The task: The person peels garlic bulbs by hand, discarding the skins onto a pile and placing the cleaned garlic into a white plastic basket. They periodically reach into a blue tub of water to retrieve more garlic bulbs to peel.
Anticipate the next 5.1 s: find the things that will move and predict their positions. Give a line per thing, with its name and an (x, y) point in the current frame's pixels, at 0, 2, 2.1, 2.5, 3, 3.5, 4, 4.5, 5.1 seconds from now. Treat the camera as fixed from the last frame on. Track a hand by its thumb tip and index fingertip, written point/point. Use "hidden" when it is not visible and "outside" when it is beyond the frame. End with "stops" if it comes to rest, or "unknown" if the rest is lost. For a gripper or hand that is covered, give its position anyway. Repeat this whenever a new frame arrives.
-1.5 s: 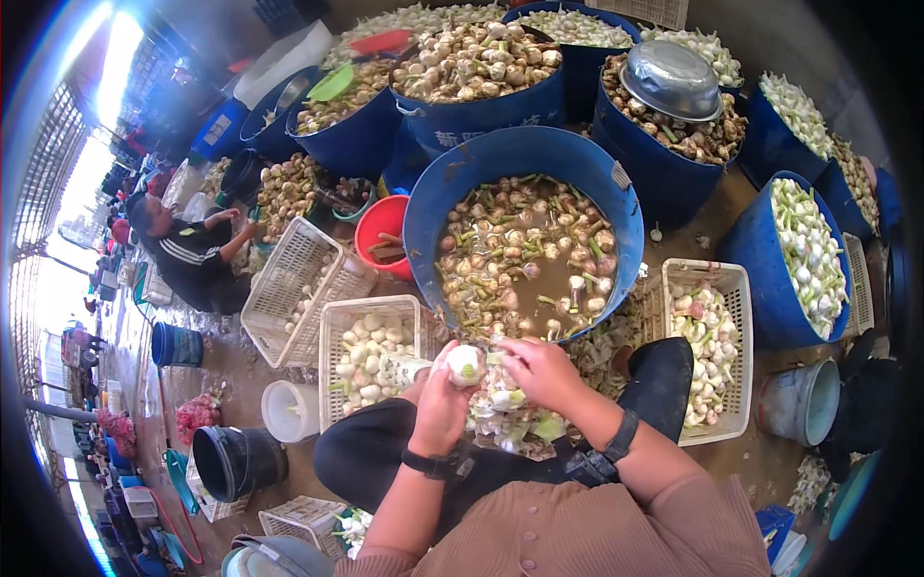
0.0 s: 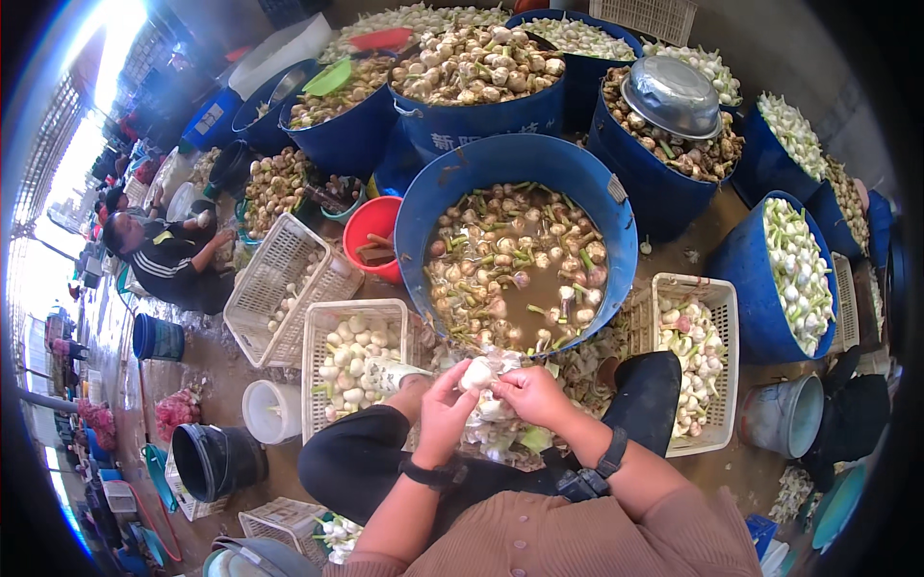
white garlic bulb: (478, 375) (312, 345) hidden hidden hidden hidden hidden hidden hidden
garlic bulb: hidden hidden hidden (476, 326) (476, 337) (490, 339) (483, 337) (472, 357) hidden
left hand: (481, 390)/(468, 362) (330, 353)/(307, 336) (383, 351)/(369, 342) (468, 316)/(472, 323) (472, 320)/(481, 326) (481, 336)/(490, 322) (470, 363)/(480, 337) (479, 377)/(466, 343) (459, 331)/(444, 316)
right hand: (489, 390)/(498, 399) (528, 296)/(528, 284) (524, 330)/(524, 309) (481, 304)/(478, 296) (478, 345)/(486, 347) (499, 342)/(497, 346) (496, 327)/(491, 333) (514, 397)/(513, 386) (513, 364)/(519, 357)

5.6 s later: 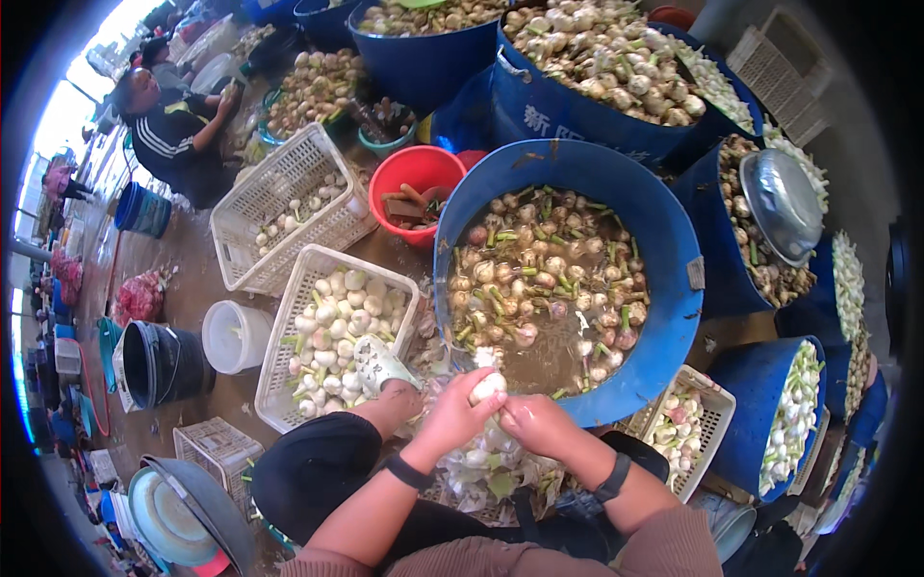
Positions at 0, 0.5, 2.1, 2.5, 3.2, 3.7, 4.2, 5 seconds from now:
white garlic bulb with green stem: (488, 387) (490, 416) (411, 383) hidden hidden hidden hidden hidden
white garlic bulb with green stem: hidden hidden hidden hidden (463, 392) (497, 420) (445, 375) (503, 399)
left hand: (500, 395)/(491, 371) (498, 429)/(502, 391) (384, 379)/(381, 386) (395, 373)/(369, 350) (472, 376)/(476, 380) (485, 441)/(500, 405) (418, 369)/(427, 374) (436, 381)/(458, 388)
right hand: (503, 407)/(504, 412) (514, 408)/(509, 405) (464, 383)/(482, 354) (552, 345)/(562, 352) (475, 419)/(481, 415) (515, 393)/(505, 399) (503, 456)/(508, 444) (540, 401)/(516, 381)

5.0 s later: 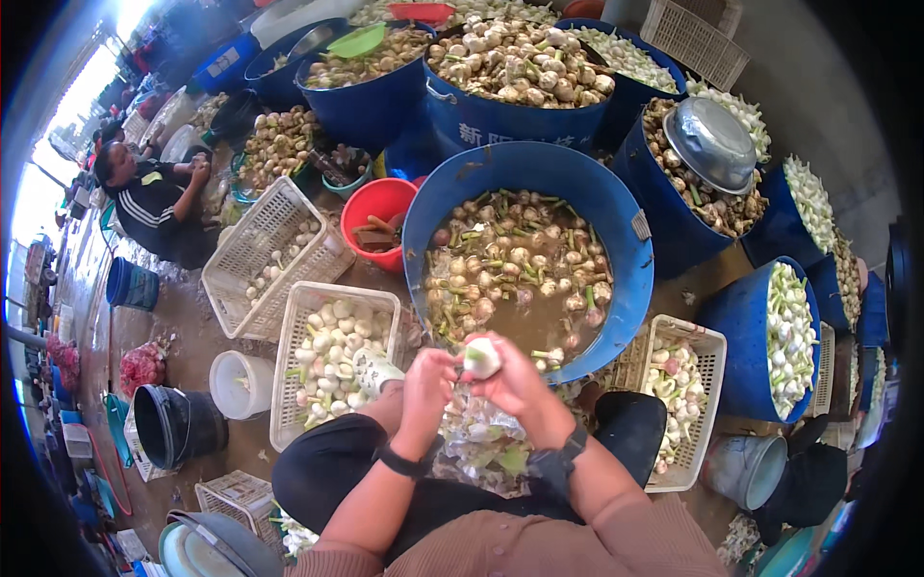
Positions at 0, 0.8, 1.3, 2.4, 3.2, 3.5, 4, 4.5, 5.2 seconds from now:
white garlic bulb with green stem: hidden (474, 348) (461, 359) (439, 356) (413, 364) (418, 364) (418, 372) (402, 375) hidden
left hand: (420, 353)/(442, 360) (459, 347)/(441, 339) (455, 346)/(459, 341) (420, 347)/(419, 356) (404, 359)/(408, 366) (408, 358)/(412, 365) (401, 363)/(406, 369) (382, 370)/(383, 370) (450, 351)/(440, 350)
right hand: (511, 350)/(488, 340) (478, 331)/(475, 320) (474, 363)/(479, 370) (464, 386)/(468, 354) (434, 368)/(432, 359) (445, 365)/(443, 359) (438, 394)/(441, 388) (437, 357)/(434, 350) (477, 331)/(480, 313)

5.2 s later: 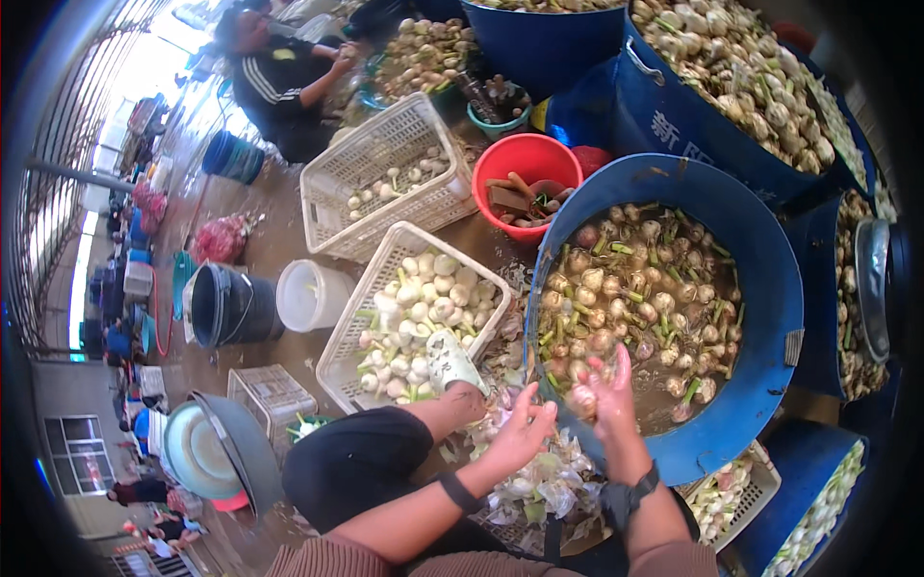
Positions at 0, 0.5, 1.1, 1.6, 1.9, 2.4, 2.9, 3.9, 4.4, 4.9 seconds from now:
pink-tinged garlic bulb: (585, 395) (536, 432) (550, 459) (548, 448) (545, 452) (539, 441) (534, 429) (526, 415) outside hidden
left hand: (552, 408)/(543, 391) (550, 433)/(548, 439) (552, 452)/(570, 446) (555, 466)/(563, 435) (550, 477)/(565, 447) (534, 461)/(549, 419) (517, 439)/(537, 412) (510, 420)/(526, 403) (491, 407)/(495, 381) (552, 403)/(546, 389)
right hand: (592, 374)/(605, 353) (544, 458)/(551, 460) (551, 454)/(545, 465) (569, 447)/(559, 448) (569, 454)/(570, 446) (574, 464)/(594, 438) (531, 498)/(536, 488) (527, 479)/(530, 459) (735, 437)/(698, 419) (604, 363)/(599, 382)

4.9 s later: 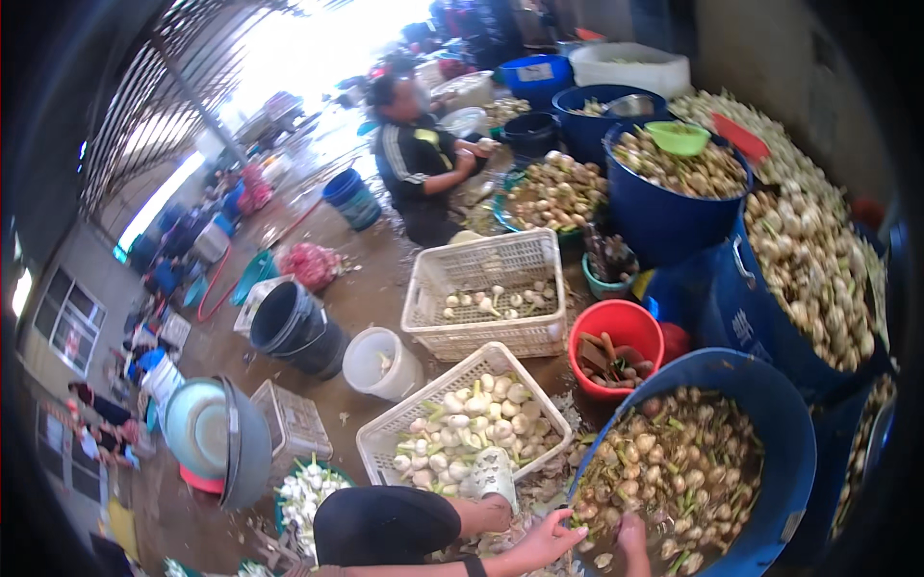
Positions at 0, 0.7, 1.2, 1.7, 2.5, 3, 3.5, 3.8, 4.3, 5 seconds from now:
white garlic bulb with green stem: hidden hidden (600, 537) (607, 552) outside (572, 550) (549, 529) (463, 449) hidden hidden
purple garlic bulb with stem: hidden hidden hidden hidden hidden hidden hidden hidden (587, 528) (600, 569)
left hand: (580, 531)/(576, 520) (603, 538)/(603, 526) (618, 544)/(614, 520) (618, 551)/(620, 528) outside (568, 538)/(568, 540) (543, 501)/(544, 525) (444, 455)/(463, 471) (574, 524)/(566, 513) (608, 554)/(594, 564)
right hand: (623, 515)/(612, 530) (605, 484)/(607, 482) (590, 556)/(604, 527) (589, 572)/(592, 576) outside/(624, 576) outside outside (620, 536)/(622, 533) (592, 523)/(592, 517) (606, 566)/(593, 574)

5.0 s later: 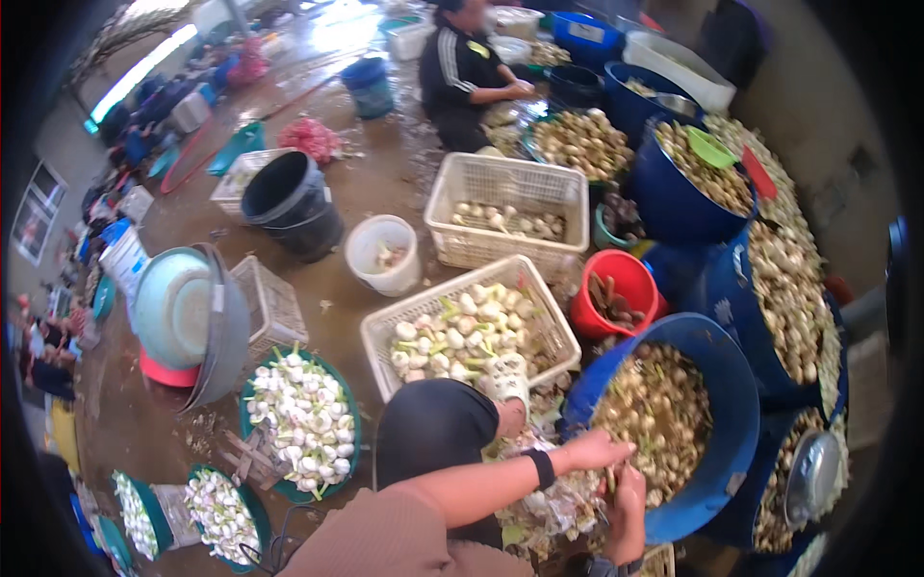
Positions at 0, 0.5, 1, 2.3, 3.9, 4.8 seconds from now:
purple garlic bulb with stem: (616, 463) (607, 469) (610, 433) outside hidden hidden
white garlic bulb with green stem: hidden hidden hidden hidden (607, 480) (597, 446)
left hand: (630, 446)/(612, 459) (604, 470)/(619, 462) (603, 430)/(607, 425) (561, 445)/(562, 452) (601, 482)/(617, 469) (592, 419)/(592, 426)
right hand: (618, 462)/(607, 470) (619, 463)/(615, 459) (661, 489)/(662, 478) (668, 460)/(660, 443) (618, 473)/(605, 479) (630, 451)/(618, 441)

